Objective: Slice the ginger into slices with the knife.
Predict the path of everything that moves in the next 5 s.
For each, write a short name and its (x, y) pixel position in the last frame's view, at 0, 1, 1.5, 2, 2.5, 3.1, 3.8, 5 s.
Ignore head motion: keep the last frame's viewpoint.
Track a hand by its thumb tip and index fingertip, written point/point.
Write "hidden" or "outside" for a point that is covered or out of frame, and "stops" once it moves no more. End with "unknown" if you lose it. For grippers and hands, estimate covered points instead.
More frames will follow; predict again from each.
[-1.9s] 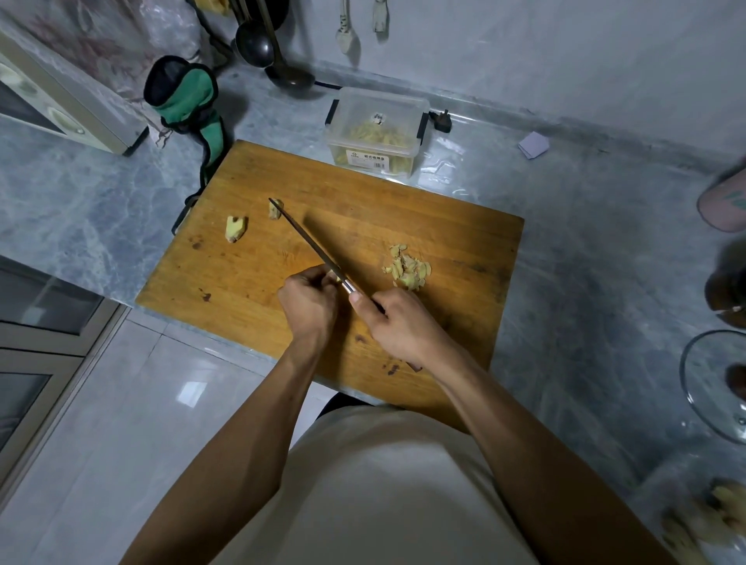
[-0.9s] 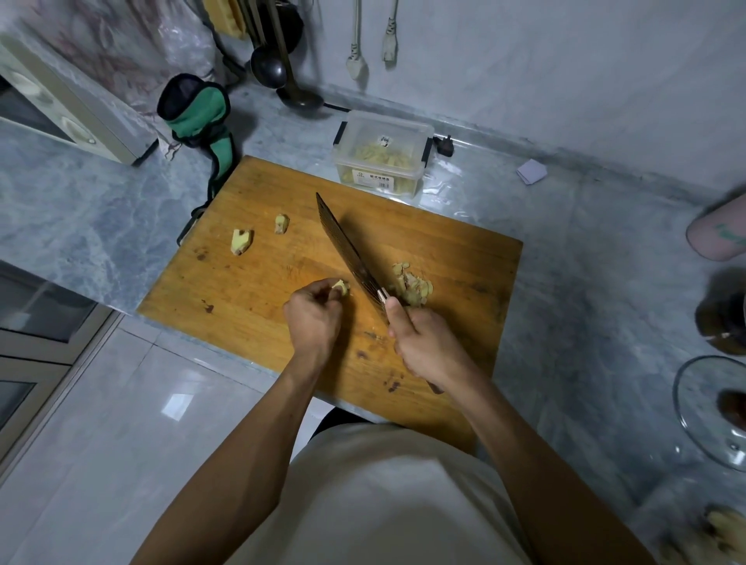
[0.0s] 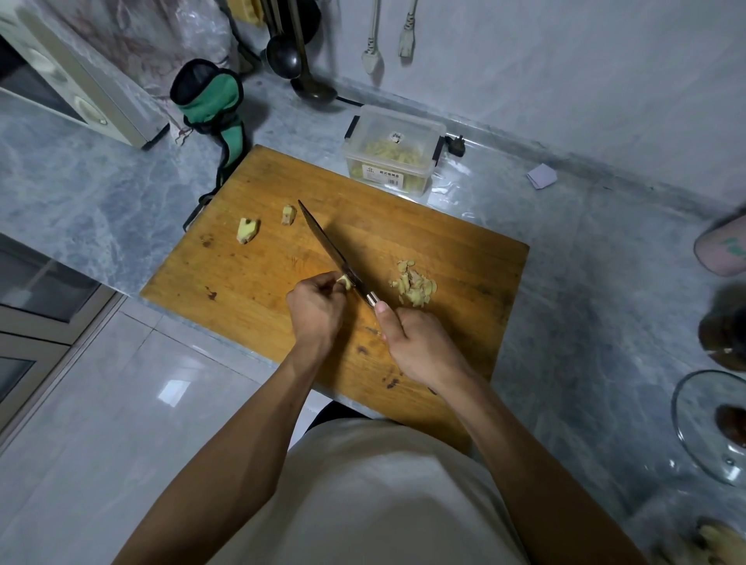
cleaver knife: (349, 271) (348, 265) (344, 265) (393, 272) (410, 289) (372, 292) (327, 244) (318, 233)
peeled ginger piece: (344, 282) (342, 283) (342, 284) (340, 285) (339, 290) (313, 294) (265, 247) (300, 253)
left hand: (338, 284)/(343, 274) (336, 284)/(343, 274) (333, 284)/(340, 276) (336, 284)/(341, 279) (343, 291)/(337, 282) (320, 298)/(315, 290) (252, 247)/(257, 248) (302, 259)/(294, 242)
right hand: (381, 298)/(383, 339) (368, 286)/(371, 332) (364, 297)/(370, 341) (410, 295)/(404, 342) (429, 306)/(418, 352) (397, 309)/(401, 352) (340, 262)/(356, 307) (335, 253)/(347, 298)

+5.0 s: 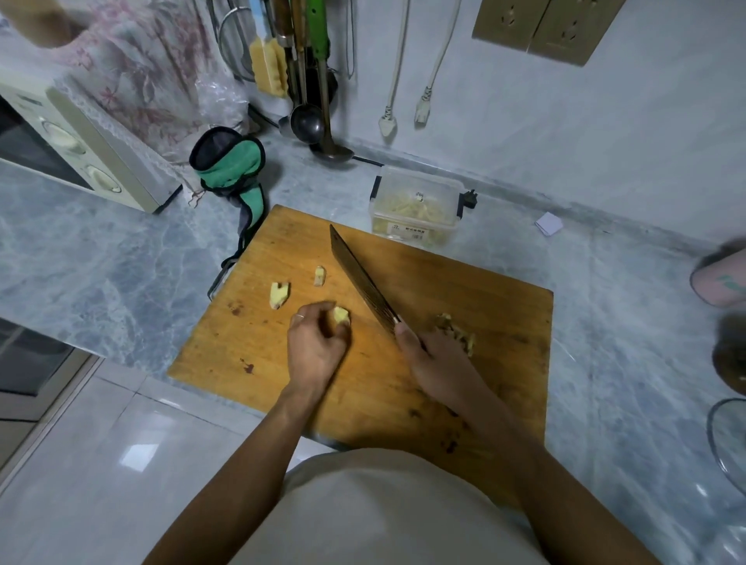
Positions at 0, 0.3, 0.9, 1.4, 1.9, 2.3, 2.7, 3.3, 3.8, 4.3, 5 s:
cleaver knife: (378, 303) (367, 316) (376, 339) (426, 337) (484, 339) (501, 342) (500, 358) (469, 355) (480, 352) (455, 358) (442, 363)
peeled ginger piece: (340, 316) (342, 321) (346, 342) (348, 344) stops
pile of ginger peelings: (456, 333) (456, 333) (456, 333) (456, 333) (456, 333) (456, 333) (456, 335) (457, 339) (465, 338) (472, 337) (472, 337)
left hand: (344, 322)/(334, 305) (337, 329)/(339, 312) (348, 346)/(343, 335) (368, 339)/(374, 334) (417, 340)/(419, 338) (450, 345)/(457, 351) (422, 346)/(441, 325) (430, 326)/(447, 307) (395, 362)/(406, 340) (384, 351)/(392, 330) (347, 374)/(351, 356)
right hand: (397, 322)/(414, 367) (395, 340)/(410, 380) (405, 355)/(416, 401) (459, 351)/(455, 401) (518, 364)/(504, 413) (526, 374)/(547, 409) (513, 397)/(539, 405) (495, 386)/(506, 423) (504, 364)/(490, 404) (482, 397)/(507, 424) (470, 399)/(497, 419)

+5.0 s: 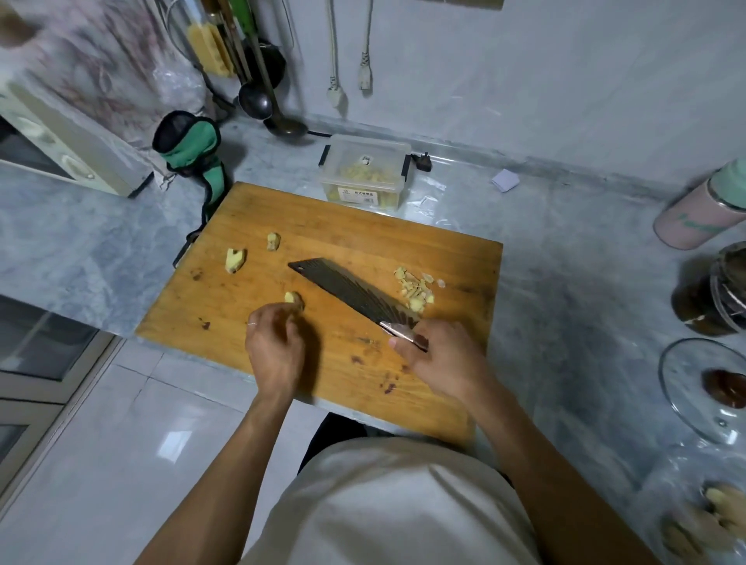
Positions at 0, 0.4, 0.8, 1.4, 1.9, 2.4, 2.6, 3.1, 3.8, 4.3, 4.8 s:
cleaver knife: (364, 303) (325, 279) (319, 282) (303, 290) (300, 294) (302, 294) (302, 294) (299, 291) (297, 293) (297, 289) (295, 288)
left hand: (287, 323)/(291, 307) (300, 303)/(297, 296) (305, 311)/(307, 301) (304, 315)/(311, 309) stops
right hand: (390, 335)/(417, 353) (351, 300)/(377, 329) (344, 291)/(368, 328) (334, 303)/(368, 341) (332, 306)/(363, 350) (333, 307)/(362, 351) (332, 307)/(363, 351) (331, 304)/(363, 349) (329, 307)/(358, 353) (328, 302)/(354, 352) (323, 302)/(351, 345)

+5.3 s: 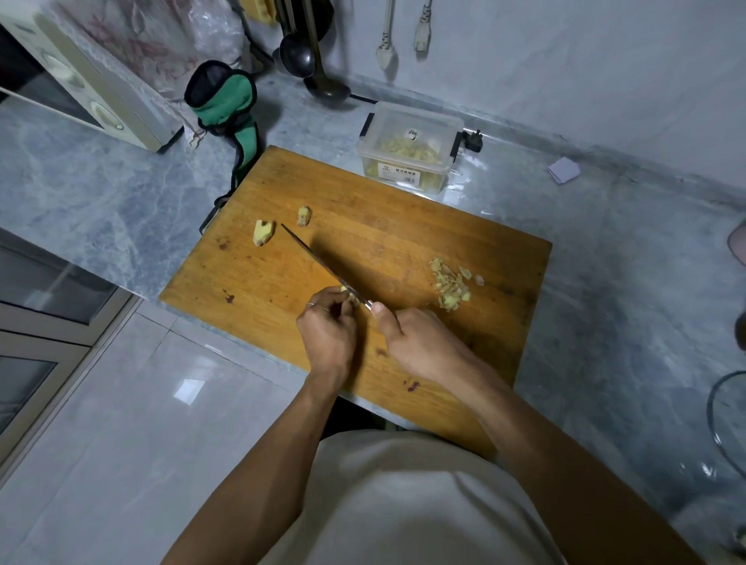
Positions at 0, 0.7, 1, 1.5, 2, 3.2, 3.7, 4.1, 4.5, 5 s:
left hand: (343, 305)/(348, 298) (335, 296)/(335, 290) stops
right hand: (375, 299)/(400, 350) (366, 291)/(392, 338) (371, 296)/(400, 346) (368, 299)/(398, 350) (363, 302)/(392, 355) (358, 288)/(382, 340) (365, 288)/(391, 340) (367, 294)/(395, 345) (367, 293)/(392, 345) (360, 295)/(380, 348)

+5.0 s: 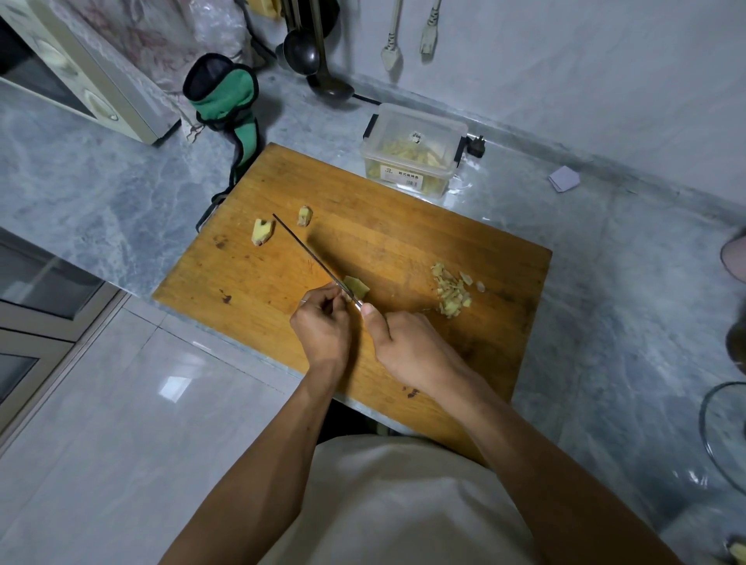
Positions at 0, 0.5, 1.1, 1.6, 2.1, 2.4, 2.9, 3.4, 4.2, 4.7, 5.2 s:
cleaver knife: (333, 277) (338, 270) (334, 270) (340, 268) (350, 271) (349, 268) (344, 274) stops
right hand: (363, 300)/(382, 354) (368, 292)/(384, 351) (362, 296)/(380, 352) (369, 290)/(379, 349) (376, 288)/(379, 344) (377, 288)/(387, 345) (375, 298)/(386, 355) (370, 297)/(383, 355) stops

